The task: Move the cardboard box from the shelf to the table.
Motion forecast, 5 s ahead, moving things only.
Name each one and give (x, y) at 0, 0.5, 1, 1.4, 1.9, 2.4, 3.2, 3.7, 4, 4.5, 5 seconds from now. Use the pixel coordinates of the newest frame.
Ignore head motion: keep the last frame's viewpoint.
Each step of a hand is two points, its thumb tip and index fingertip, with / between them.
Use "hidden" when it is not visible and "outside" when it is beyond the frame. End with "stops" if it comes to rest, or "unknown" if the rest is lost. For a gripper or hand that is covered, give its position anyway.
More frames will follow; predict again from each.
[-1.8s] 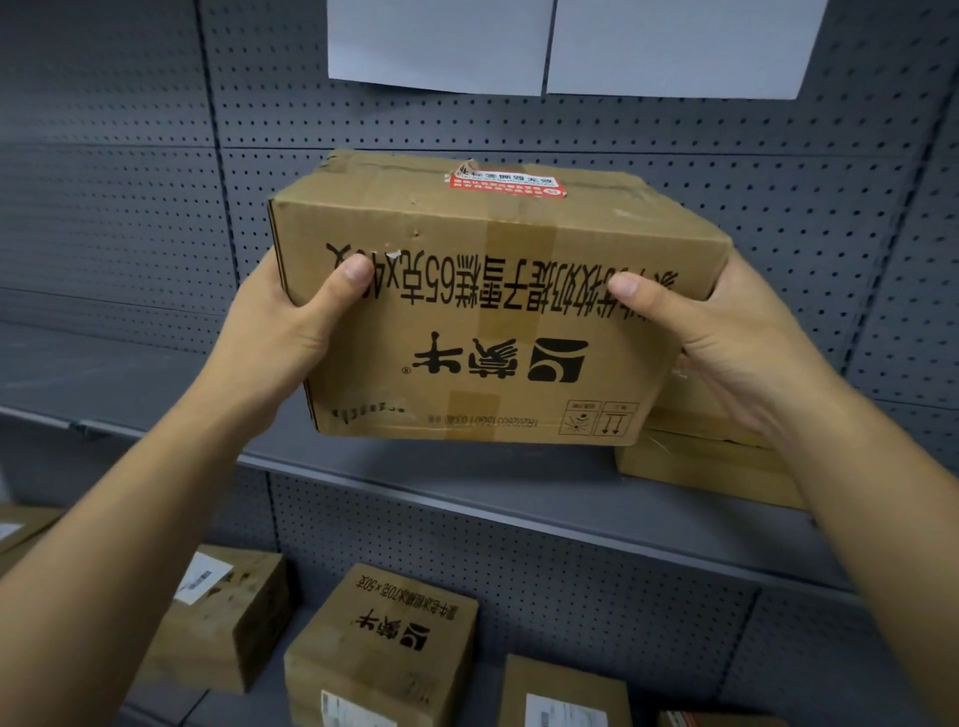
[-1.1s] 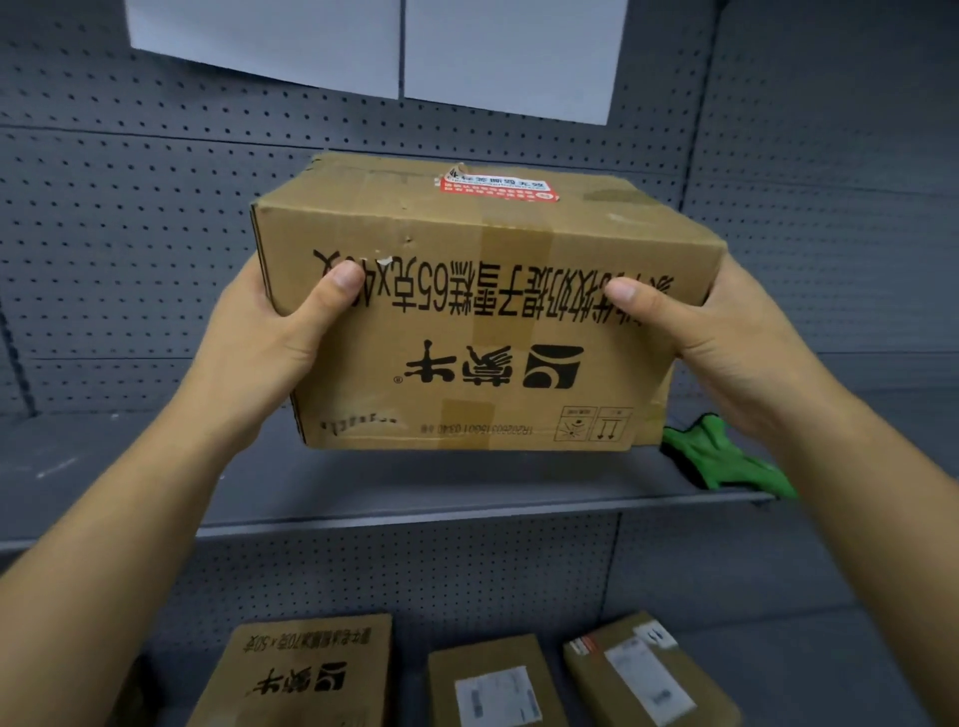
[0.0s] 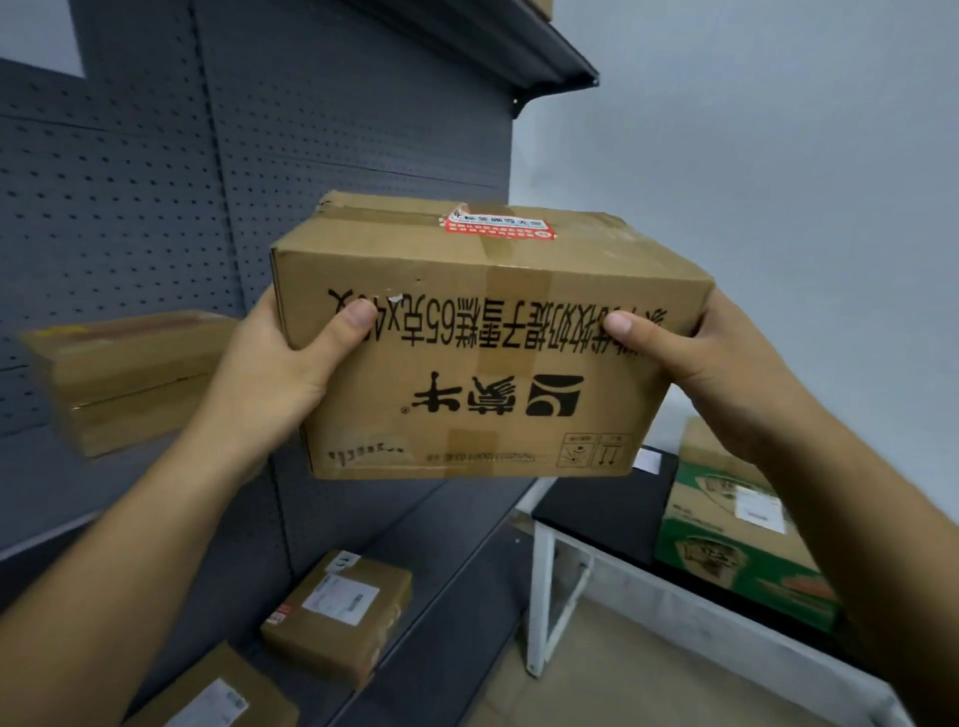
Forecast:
large brown cardboard box with black Chinese print and red sticker: (485, 345) (748, 420) (900, 483) (958, 505) outside outside outside outside (938, 457) (921, 477) (945, 507)
left hand: (364, 305)/(352, 284) (714, 383)/(665, 355) (866, 428)/(815, 402) (897, 434)/(872, 416) outside/(925, 440) outside/(950, 436) (949, 406)/(911, 408) (931, 409)/(903, 399) (913, 433)/(886, 416) (898, 457)/(875, 438) (921, 479)/(889, 456)
right hand: (613, 315)/(616, 272) outside/(945, 367) outside outside outside outside outside outside outside outside outside

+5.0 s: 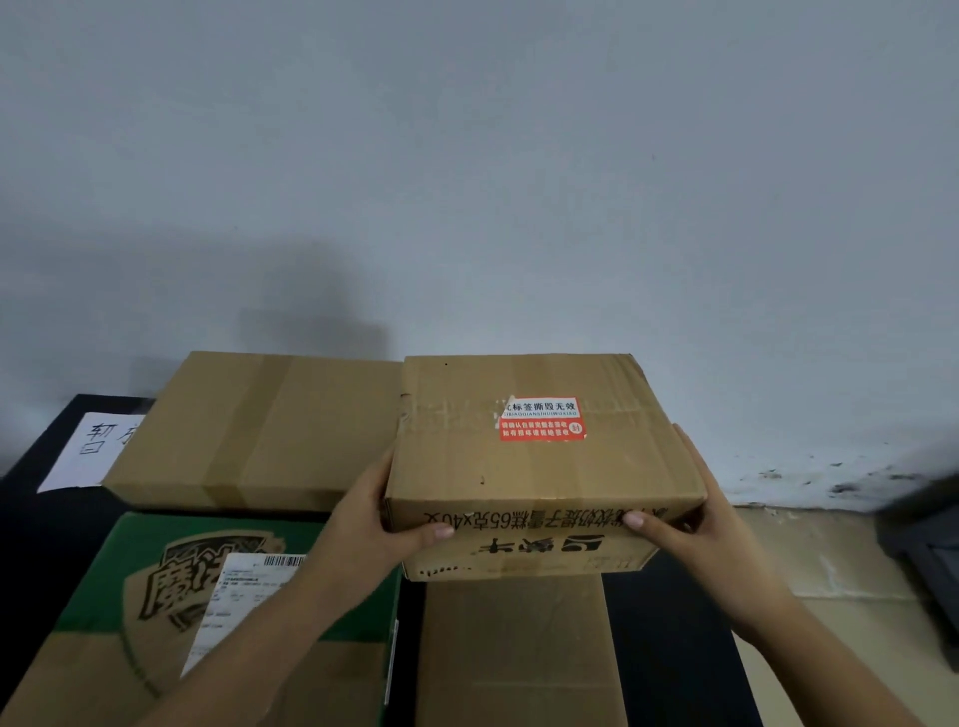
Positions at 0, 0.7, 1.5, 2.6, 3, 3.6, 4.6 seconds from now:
large brown cardboard box with black Chinese print and red sticker: (536, 463) (559, 579) (555, 592) (555, 592) hidden hidden hidden
left hand: (451, 536)/(421, 451) (465, 700)/(411, 559) outside/(400, 560) (25, 644)/(21, 583) outside unknown
right hand: (628, 521)/(664, 431) (641, 710)/(686, 587) (731, 644)/(702, 569) (270, 540)/(273, 494) outside unknown

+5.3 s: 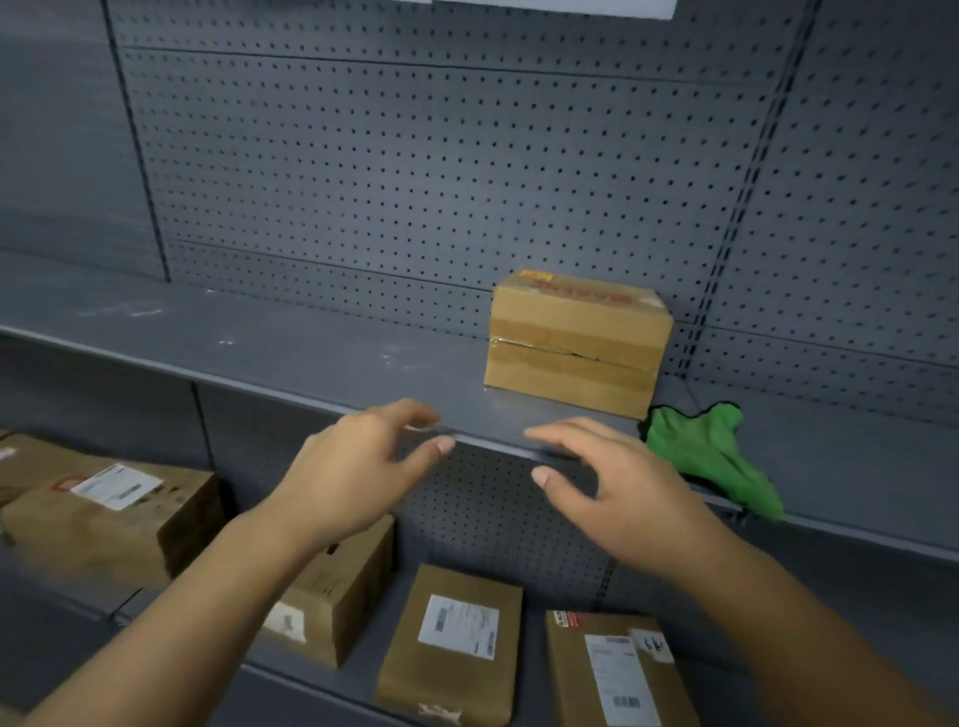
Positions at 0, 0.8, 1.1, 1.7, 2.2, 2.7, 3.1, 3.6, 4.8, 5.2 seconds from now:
small MAKEUP cardboard box with yellow sticker: (577, 343) (577, 343) (581, 341) (582, 327) (603, 301) (682, 290) outside hidden hidden hidden
left hand: (453, 437)/(441, 408) (497, 242)/(493, 272) (525, 260)/(529, 281) (546, 276)/(545, 277) (558, 253)/(559, 247) (618, 227)/(625, 216) (887, 282)/(882, 253) unknown
right hand: (537, 465)/(522, 425) (614, 320)/(695, 273) (611, 338)/(677, 299) (609, 335)/(634, 295) (637, 316)/(672, 258) (723, 330)/(793, 247) outside unknown

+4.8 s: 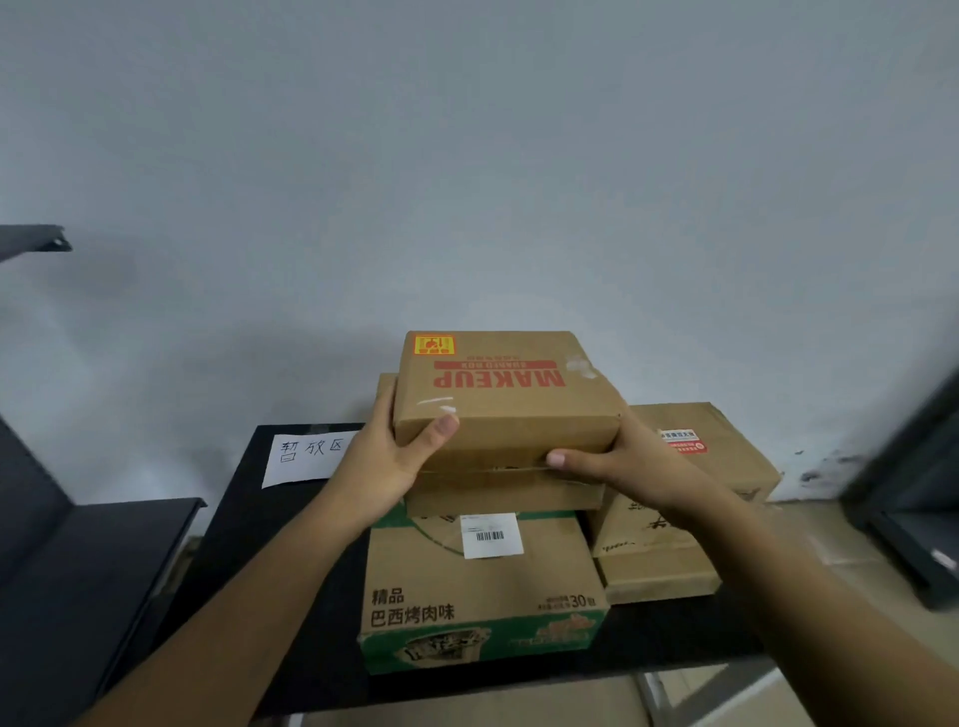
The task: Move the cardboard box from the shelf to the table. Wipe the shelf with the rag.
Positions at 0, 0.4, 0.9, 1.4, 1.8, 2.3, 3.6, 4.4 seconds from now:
small MAKEUP cardboard box with yellow sticker: (505, 420) (490, 444) (494, 467) (497, 479) (503, 484) (503, 484) hidden hidden
left hand: (458, 408)/(435, 374) (456, 447)/(434, 411) (468, 483)/(443, 444) (477, 519)/(440, 464) (457, 515)/(416, 449) (343, 464)/(304, 416) unknown
right hand: (551, 462)/(564, 380) (527, 478)/(542, 408) (525, 502)/(545, 432) (533, 530)/(547, 458) (543, 497)/(558, 437) (460, 436)/(462, 390) unknown

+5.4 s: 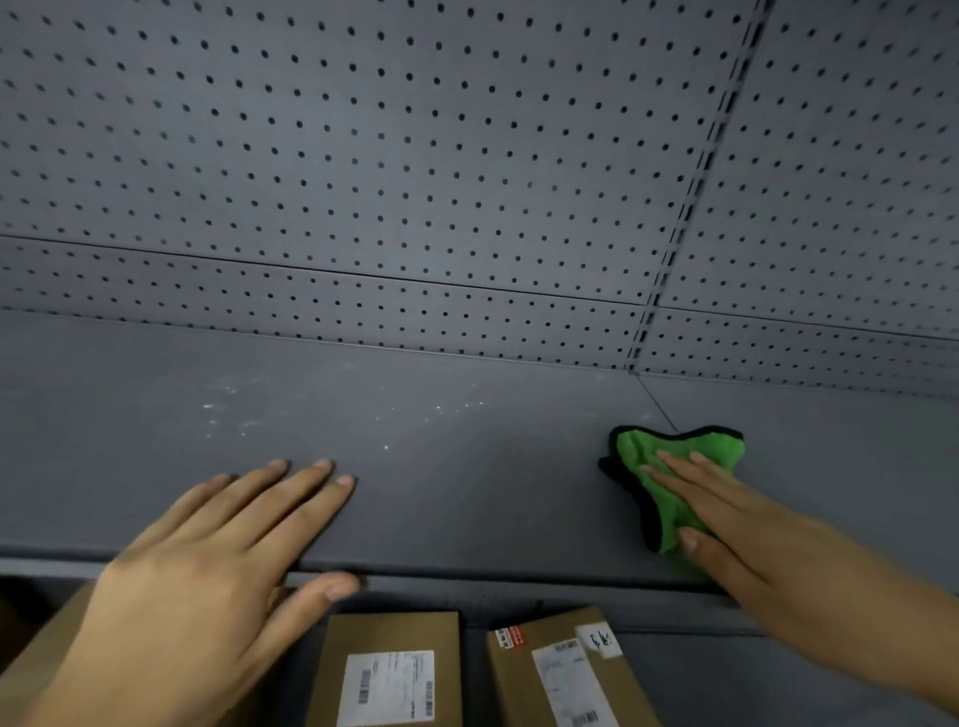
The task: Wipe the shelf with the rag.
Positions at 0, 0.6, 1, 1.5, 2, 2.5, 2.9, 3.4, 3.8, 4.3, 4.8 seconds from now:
green rag with black trim: (670, 480) (612, 377) (538, 442) (655, 420) (506, 380) (467, 490) (617, 448) (551, 366) (389, 387) (378, 470) (522, 428)
left hand: (341, 561)/(331, 481) (348, 547)/(333, 491) (343, 554)/(327, 493) (350, 553)/(334, 491) (345, 549)/(332, 488) (316, 546)/(312, 489) (208, 516)/(231, 480) (201, 517)/(221, 486) (198, 507)/(216, 487) (197, 506)/(224, 478) (201, 504)/(230, 475)
right hand: (699, 537)/(637, 469) (573, 392)/(585, 362) (513, 492)/(501, 422) (625, 442)/(625, 395) (478, 402)/(481, 362) (454, 562)/(422, 481) (584, 480)/(582, 423) (494, 367)/(521, 349) (322, 413)/(337, 371) (312, 555)/(310, 464) (477, 465)/(484, 412)

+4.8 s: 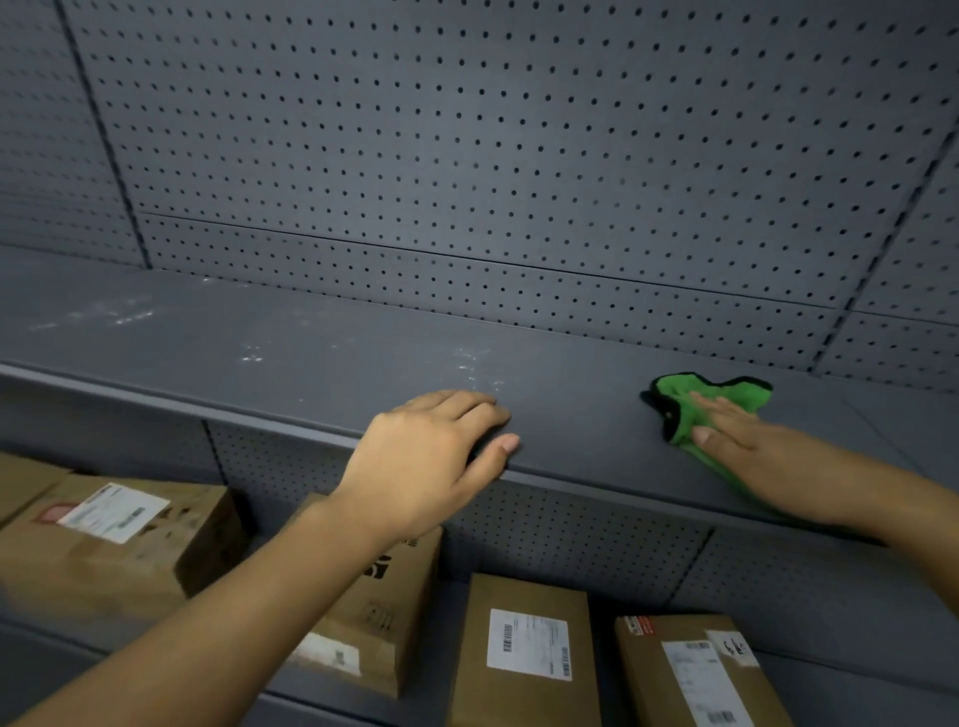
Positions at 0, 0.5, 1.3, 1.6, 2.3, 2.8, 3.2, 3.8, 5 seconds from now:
green rag with black trim: (704, 414) (670, 374) (477, 360) (454, 400) (561, 338) (400, 345) (349, 380) (560, 361) (325, 374)
left hand: (509, 429)/(500, 416) (396, 418)/(395, 391) (374, 412)/(372, 411) (376, 416)/(373, 407) (376, 412)/(376, 408) (352, 413)/(349, 398) (272, 374)/(284, 371) (266, 371)/(272, 387) (188, 358)/(212, 347)
right hand: (692, 432)/(684, 392) (638, 381)/(659, 361) (460, 376)/(466, 341) (457, 439)/(441, 382) (535, 342)/(557, 327) (387, 365)/(398, 335) (346, 421)/(340, 369) (555, 331)/(573, 348) (337, 326)/(316, 342)

